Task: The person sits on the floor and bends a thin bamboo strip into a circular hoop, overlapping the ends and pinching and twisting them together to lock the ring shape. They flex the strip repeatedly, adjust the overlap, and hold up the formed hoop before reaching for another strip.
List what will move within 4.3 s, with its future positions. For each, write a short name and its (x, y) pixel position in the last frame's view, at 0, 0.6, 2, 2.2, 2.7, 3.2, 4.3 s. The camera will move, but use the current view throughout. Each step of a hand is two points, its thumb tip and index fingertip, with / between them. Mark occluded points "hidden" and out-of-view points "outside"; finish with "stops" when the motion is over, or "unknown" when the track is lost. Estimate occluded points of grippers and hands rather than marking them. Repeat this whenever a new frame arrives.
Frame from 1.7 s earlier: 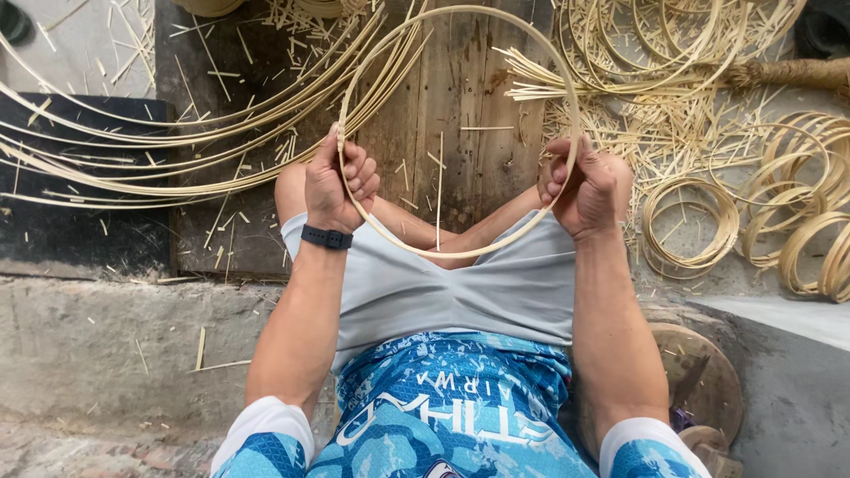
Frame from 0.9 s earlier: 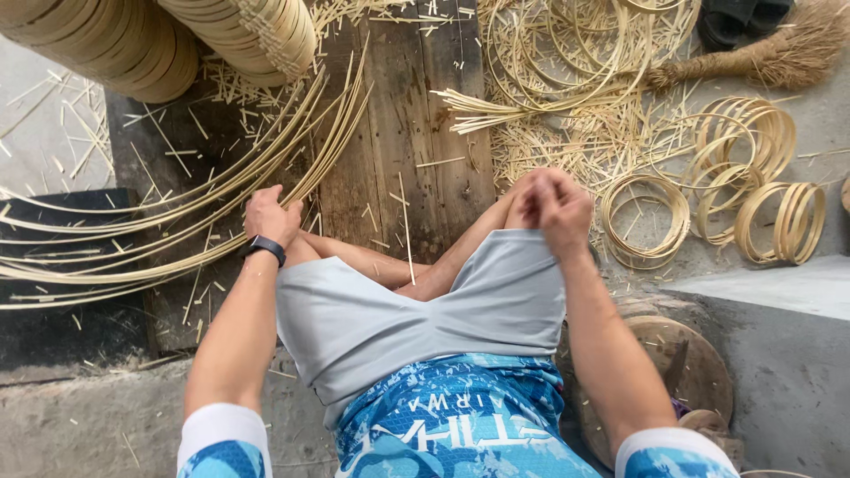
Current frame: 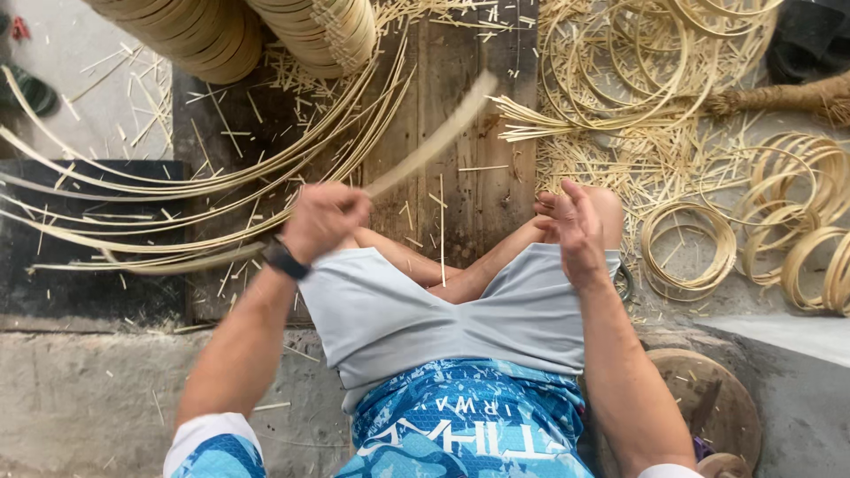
flat bamboo hoop strip: (303, 226) (465, 295) (449, 281) (456, 279) (480, 272) (479, 273) (415, 149)
thin bamboo binding strip: (442, 228) (442, 228) (442, 228) (442, 228) (442, 228) (442, 228) (469, 211)
left hand: (367, 202)/(369, 200) (98, 232)/(102, 217) (474, 231)/(467, 251) (473, 247)/(470, 264) (472, 271)/(463, 289) (482, 250)/(484, 270) (367, 221)/(384, 222)
right hand: (560, 191)/(558, 175) (781, 185)/(768, 161) (507, 238)/(486, 237) (505, 256)/(504, 237) (499, 274)/(498, 258) (511, 248)/(537, 241) (432, 247)/(420, 244)

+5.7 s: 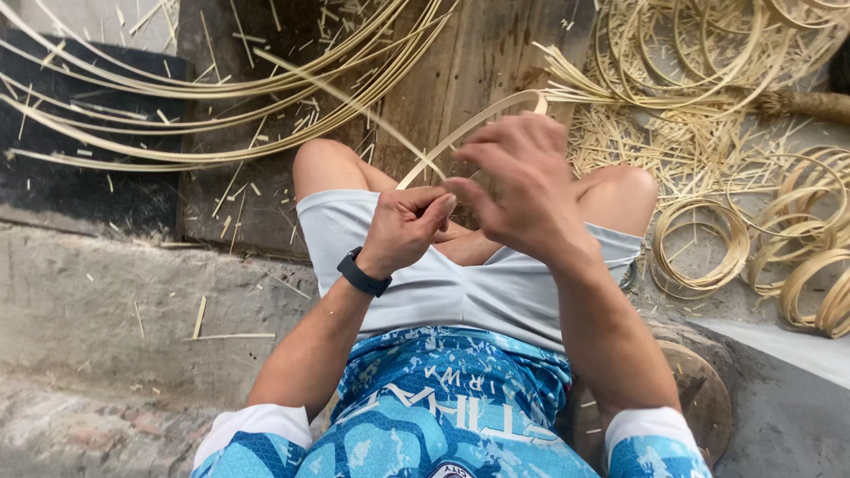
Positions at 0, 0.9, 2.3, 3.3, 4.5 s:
flat bamboo hoop strip: (471, 139) (485, 149) (483, 98) (462, 119) (406, 219)
thin bamboo binding strip: (365, 113) (469, 134) (476, 201) (431, 181) (425, 159)
left hand: (448, 202)/(453, 216) (450, 212)/(463, 207) (445, 180)/(455, 186) (419, 185)/(414, 157) (410, 156)/(411, 154)
right hand: (455, 180)/(462, 169) (434, 169)/(440, 168) (485, 225)/(482, 227) (434, 180)/(420, 187) (433, 162)/(433, 152)

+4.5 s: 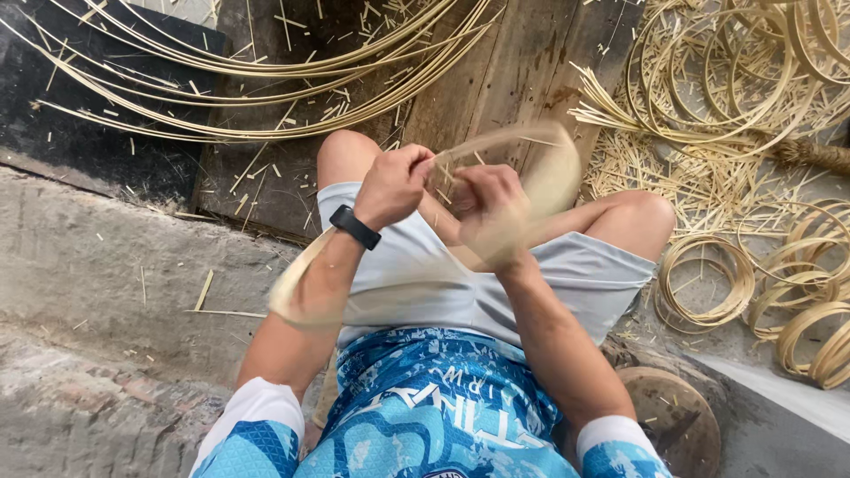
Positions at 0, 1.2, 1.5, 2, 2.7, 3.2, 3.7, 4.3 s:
flat bamboo hoop strip: (425, 226) (369, 201) (390, 166) (411, 151) (596, 197) (534, 265) (531, 274) (524, 126)
thin bamboo binding strip: (458, 173) (484, 190) (513, 204) (529, 200) (536, 106) (469, 196) hidden hidden
left hand: (438, 165)/(438, 163) (485, 160)/(486, 184) (507, 181)/(522, 210) (516, 203)/(506, 239) (477, 151)/(483, 164) (472, 143)/(490, 184) (478, 120)/(458, 197) (395, 69)/(420, 94)
right hand: (462, 175)/(464, 165) (480, 191)/(495, 189) (511, 205)/(499, 180) (526, 198)/(510, 196) (529, 97)/(525, 107) (476, 183)/(522, 172) (480, 187)/(523, 189) (665, 149)/(627, 136)

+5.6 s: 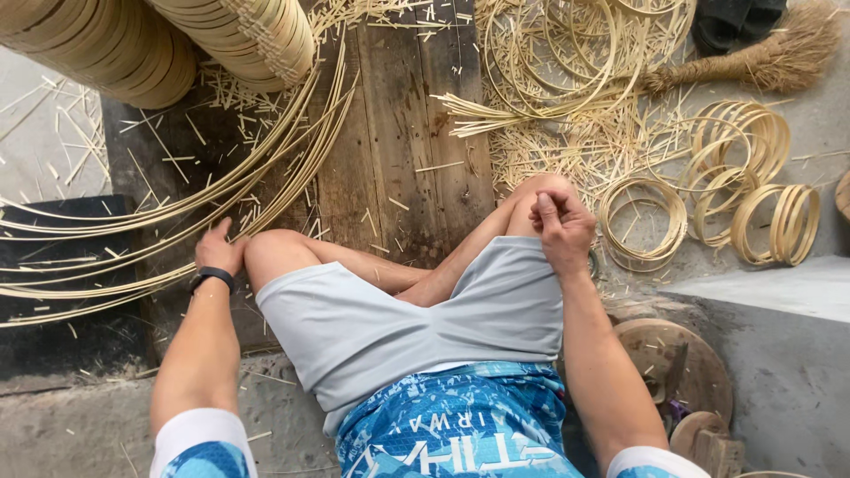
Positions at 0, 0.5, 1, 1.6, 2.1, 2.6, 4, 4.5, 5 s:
flat bamboo hoop strip: hidden (194, 219) (272, 257) (401, 274) (418, 270) (401, 266) (435, 275) (454, 268) (435, 245)
left hand: (258, 218)/(233, 194) (229, 201)/(213, 193) (341, 262)/(343, 258) (19, 300)/(26, 258) (221, 194)/(267, 218) (402, 217)/(406, 241) (427, 279)/(429, 289) (418, 278)/(435, 283) (370, 275)/(392, 286)
right hand: (540, 181)/(534, 180) (524, 170)/(522, 173) (597, 144)/(579, 145) (717, 130)/(700, 138) (522, 162)/(525, 149) (467, 229)/(422, 233) (454, 276)/(448, 258) (453, 263)/(484, 248) (498, 191)/(487, 187)

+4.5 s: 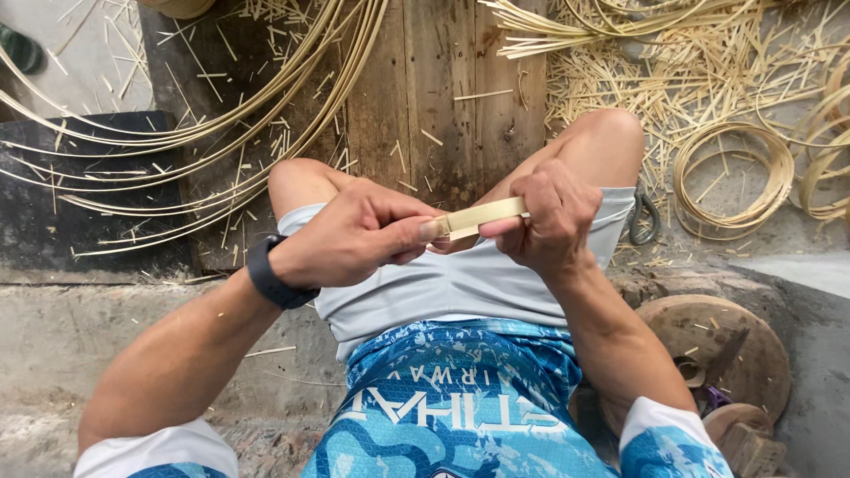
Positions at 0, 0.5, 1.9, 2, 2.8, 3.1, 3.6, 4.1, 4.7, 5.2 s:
flat bamboo hoop strip: (478, 222) (458, 193) (408, 93) (410, 100) (415, 131) (415, 119) (430, 126) (475, 162) (464, 145) (499, 156)
thin bamboo binding strip: hidden hidden (433, 127) (417, 142) (394, 176) (383, 158) (320, 87) (489, 116) (380, 148) (498, 100)
left hand: (433, 230)/(455, 236) (377, 221)/(404, 235) (382, 173)/(398, 165) (386, 178)/(401, 173) (398, 193)/(408, 206) (401, 181)/(403, 205) (419, 183)/(416, 209) (426, 206)/(431, 218) (429, 190)/(438, 201) (466, 206)/(474, 217)
right hand: (477, 216)/(520, 200) (546, 130)/(537, 123) (440, 157)/(427, 144) (426, 166)/(421, 156) (378, 151)/(393, 151) (414, 159)/(440, 151) (335, 124)/(343, 137) (421, 96)/(421, 119) (384, 157)/(392, 134) (461, 110)/(457, 127)

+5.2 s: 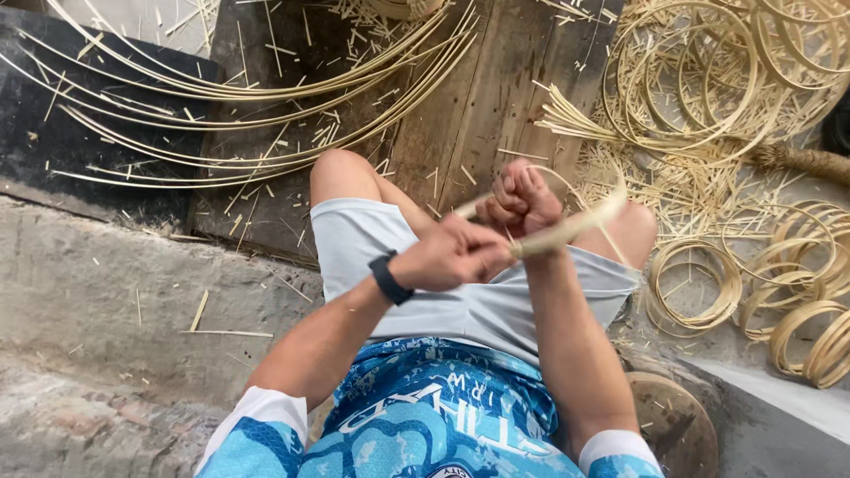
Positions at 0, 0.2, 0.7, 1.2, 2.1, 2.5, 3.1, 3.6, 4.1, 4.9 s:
flat bamboo hoop strip: (545, 223) (562, 227) (475, 134) (514, 157) (486, 146) (465, 109) (445, 111) (369, 257) (373, 298) (492, 205)
thin bamboo binding strip: (558, 179) (482, 123) (444, 226) (485, 175) (461, 177) (444, 188) (397, 158) (413, 195) (383, 164) (481, 204)
left hand: (504, 256)/(505, 267) (507, 256)/(502, 269) (477, 176)/(489, 170) (500, 218)/(510, 214) (480, 213)/(486, 219) (432, 185)/(438, 153) (360, 193)/(360, 172) (414, 186)/(421, 177) (430, 191)/(433, 200) (469, 161)/(472, 144)
right hand: (523, 176)/(514, 188) (500, 170)/(489, 187) (487, 215)/(479, 210) (482, 168)/(475, 176) (468, 163)/(458, 169) (458, 216)/(454, 208) (354, 190)/(347, 190) (432, 197)/(436, 195) (442, 202)/(447, 200) (524, 212)/(499, 226)

